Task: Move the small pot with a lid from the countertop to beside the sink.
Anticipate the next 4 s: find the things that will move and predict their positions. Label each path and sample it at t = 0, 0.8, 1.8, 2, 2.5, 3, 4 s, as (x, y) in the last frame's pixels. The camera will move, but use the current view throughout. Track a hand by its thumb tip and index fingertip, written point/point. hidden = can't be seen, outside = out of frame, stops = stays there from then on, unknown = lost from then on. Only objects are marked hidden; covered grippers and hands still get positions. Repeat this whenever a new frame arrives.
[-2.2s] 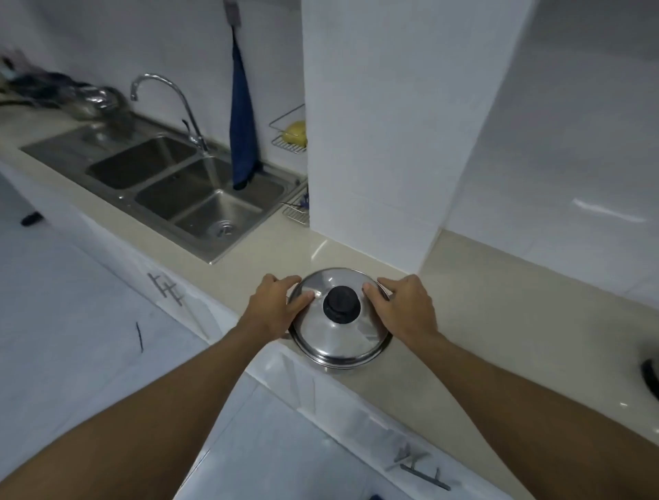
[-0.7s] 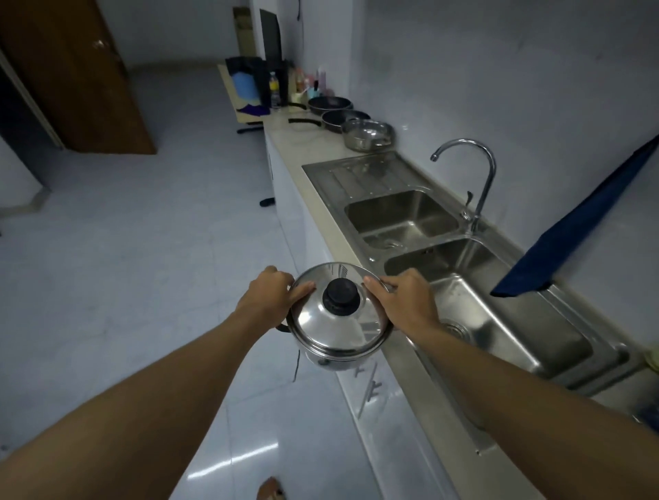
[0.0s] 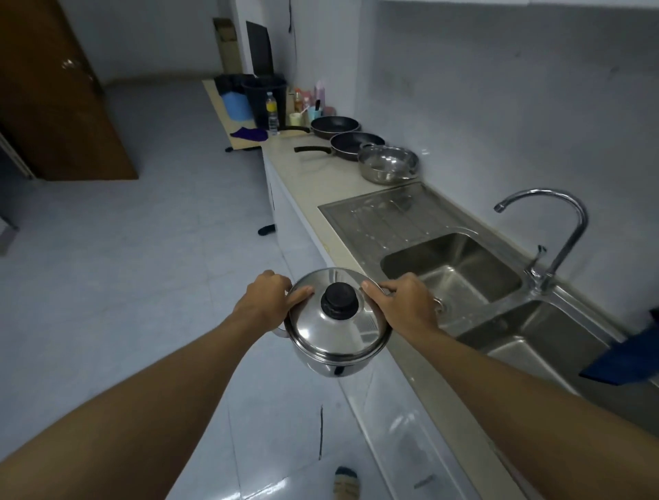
steel pot with black-knobbed lid: (338, 320) (290, 204) (263, 145) (266, 141) (279, 134) (294, 137) (310, 135)
left hand: (311, 286)/(290, 300) (270, 176)/(259, 188) (248, 120)/(239, 130) (252, 117)/(242, 126) (270, 112)/(260, 119) (287, 120)/(280, 122) (304, 112)/(313, 119)
right hand: (366, 281)/(373, 301) (305, 174)/(314, 190) (274, 122)/(282, 134) (276, 118)/(283, 129) (289, 116)/(293, 128) (303, 120)/(303, 130) (317, 119)/(325, 124)

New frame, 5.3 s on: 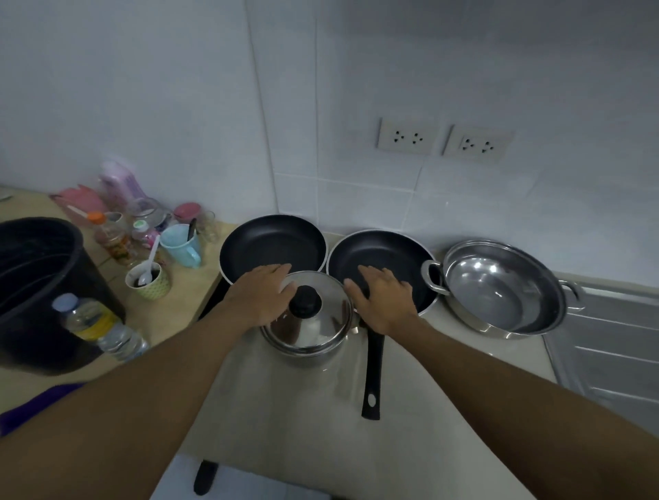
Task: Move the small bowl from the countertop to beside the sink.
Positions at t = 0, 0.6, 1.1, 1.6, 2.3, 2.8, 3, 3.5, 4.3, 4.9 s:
left hand: (295, 282)/(287, 262) (460, 359)/(443, 323) outside outside unknown
right hand: (347, 280)/(361, 266) (524, 399)/(531, 367) outside unknown

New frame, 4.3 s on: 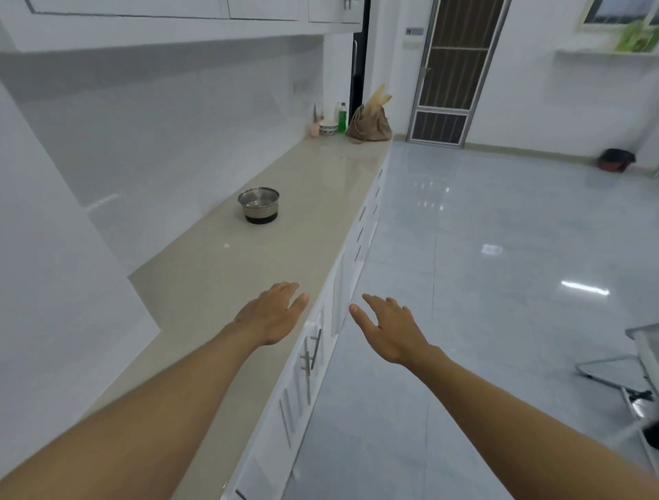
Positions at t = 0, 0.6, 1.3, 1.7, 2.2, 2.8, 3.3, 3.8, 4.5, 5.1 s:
small steel bowl with clear lid: (259, 204) (259, 204) (259, 204) (259, 204) (259, 203) (267, 217) (269, 220) (266, 223) (221, 279) outside
left hand: (305, 295)/(296, 281) (296, 220)/(288, 218) (271, 193)/(262, 203) (262, 193)/(254, 199) (257, 205)/(250, 198) (261, 216)/(253, 207) (261, 208)/(254, 206) (256, 209)/(247, 208) (215, 264)/(188, 261) outside
right hand: (355, 307)/(365, 295) (335, 226)/(341, 226) (303, 195)/(306, 198) (289, 195)/(291, 196) (273, 194)/(275, 194) (277, 198)/(273, 194) (272, 200)/(266, 199) (269, 201)/(262, 200) (221, 247)/(207, 247) (50, 472)/(4, 494)

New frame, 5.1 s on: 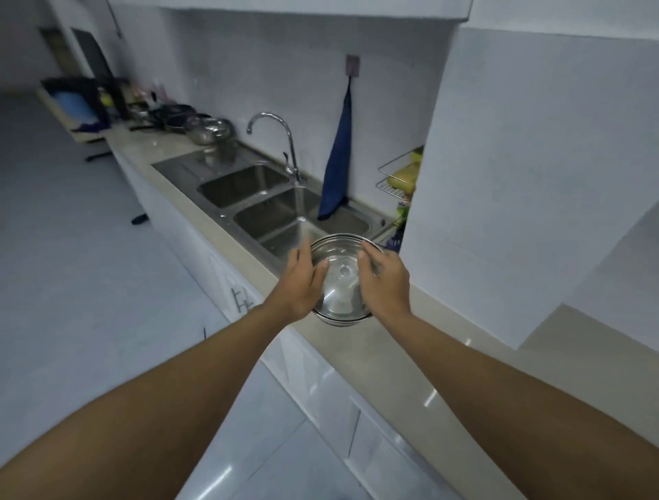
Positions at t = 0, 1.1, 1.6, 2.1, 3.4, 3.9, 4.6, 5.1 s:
small steel bowl with clear lid: (343, 279) (159, 190) (152, 159) (143, 143) (140, 122) (154, 130) (161, 134) (173, 132)
left hand: (327, 259)/(313, 233) (138, 170)/(133, 162) (135, 142)/(132, 137) (129, 127)/(127, 124) (130, 109)/(132, 109) (147, 118)/(150, 117) (157, 124)/(163, 122) (167, 120)/(176, 119)
right hand: (362, 254)/(361, 242) (167, 168)/(170, 164) (159, 142)/(161, 139) (148, 127)/(150, 126) (145, 110)/(147, 110) (158, 118)/(161, 118) (165, 125)/(172, 125) (177, 121)/(188, 123)

